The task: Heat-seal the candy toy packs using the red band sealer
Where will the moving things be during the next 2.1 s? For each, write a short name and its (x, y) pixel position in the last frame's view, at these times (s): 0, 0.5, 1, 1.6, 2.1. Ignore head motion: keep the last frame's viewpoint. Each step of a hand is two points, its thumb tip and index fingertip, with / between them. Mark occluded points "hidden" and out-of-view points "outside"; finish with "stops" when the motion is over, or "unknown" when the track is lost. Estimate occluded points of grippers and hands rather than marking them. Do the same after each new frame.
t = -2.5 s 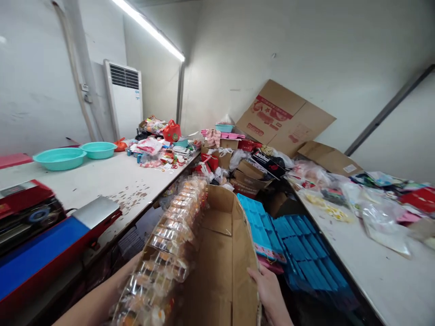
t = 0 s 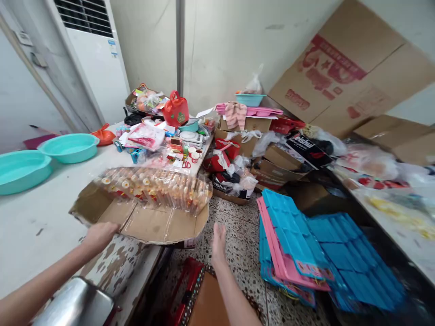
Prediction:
shallow cardboard box of candy toy packs: (143, 206) (137, 203) (130, 197) (133, 206) (136, 201)
left hand: (112, 233)/(118, 236) (128, 223)/(136, 219) (169, 224)/(162, 227) (169, 222)/(158, 226) (171, 224)/(163, 226)

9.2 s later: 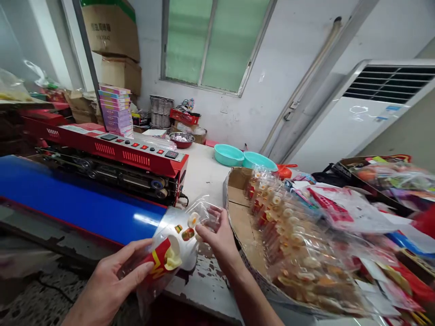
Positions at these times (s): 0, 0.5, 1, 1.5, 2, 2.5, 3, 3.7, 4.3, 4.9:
clear candy toy pack with red fries carton: (173, 249) (154, 253) (152, 257) (165, 246) (168, 244) (168, 242) (168, 244) (166, 247) stops
left hand: (151, 261)/(155, 240) (128, 249)/(131, 234) (117, 239)/(118, 230) (92, 233)/(90, 233) (153, 265)/(161, 233) (152, 262)/(158, 235) (151, 262)/(159, 233) (152, 277)/(161, 234) (156, 274)/(163, 232) (157, 272)/(165, 233)
right hand: (198, 225)/(209, 209) (216, 217)/(212, 216) (189, 232)/(194, 232) (202, 227)/(208, 228) (192, 224)/(196, 213) (198, 216)/(196, 216) (193, 223)/(192, 224) (185, 234)/(185, 233) (179, 236)/(176, 233) (168, 240)/(166, 238)

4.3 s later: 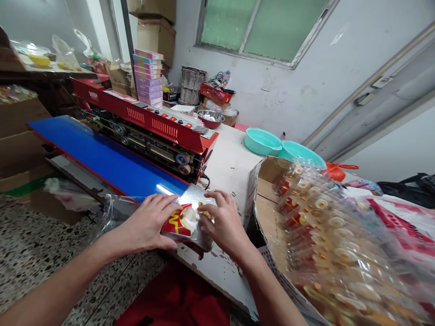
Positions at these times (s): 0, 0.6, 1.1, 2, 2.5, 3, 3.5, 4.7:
clear candy toy pack with red fries carton: (185, 222) (186, 225) (187, 222) (194, 222) (192, 220) (191, 221) (192, 223) (189, 234)
left hand: (174, 243)/(183, 207) (174, 241)/(186, 209) (174, 240)/(187, 208) (175, 239)/(185, 208) (177, 245)/(185, 208) (189, 233)/(199, 217) (195, 228)/(199, 219) (219, 212)/(212, 214)
right hand: (200, 215)/(197, 211) (188, 216)/(186, 214) (195, 211)/(196, 211) (237, 214)/(232, 214) (226, 211)/(226, 211) (226, 213)/(225, 208) (225, 216)/(223, 205) (222, 211)/(216, 202)

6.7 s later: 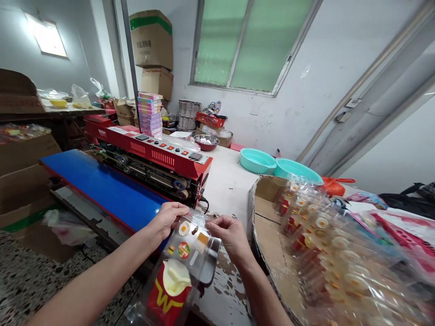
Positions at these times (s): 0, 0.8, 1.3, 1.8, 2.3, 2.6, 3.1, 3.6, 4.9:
clear candy toy pack with red fries carton: (177, 270) (166, 226) hidden hidden hidden hidden hidden hidden hidden
clear candy toy pack with red fries carton: hidden hidden outside outside outside outside (269, 284) (212, 279) (145, 213)
left hand: (193, 209)/(189, 209) (173, 196)/(168, 194) unknown
right hand: (205, 223)/(210, 228) (198, 193)/(202, 193) (283, 308)/(286, 295) outside unknown

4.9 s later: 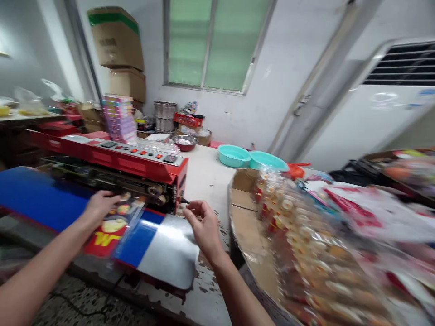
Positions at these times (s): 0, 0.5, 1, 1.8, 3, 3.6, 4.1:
clear candy toy pack with red fries carton: hidden (335, 322) (398, 322) (181, 278) (158, 272) (159, 268) (166, 253)
right hand: (184, 209)/(188, 206) outside outside (232, 232)/(228, 244) (192, 251)/(201, 253) (196, 251)/(206, 247) (199, 245)/(210, 243)

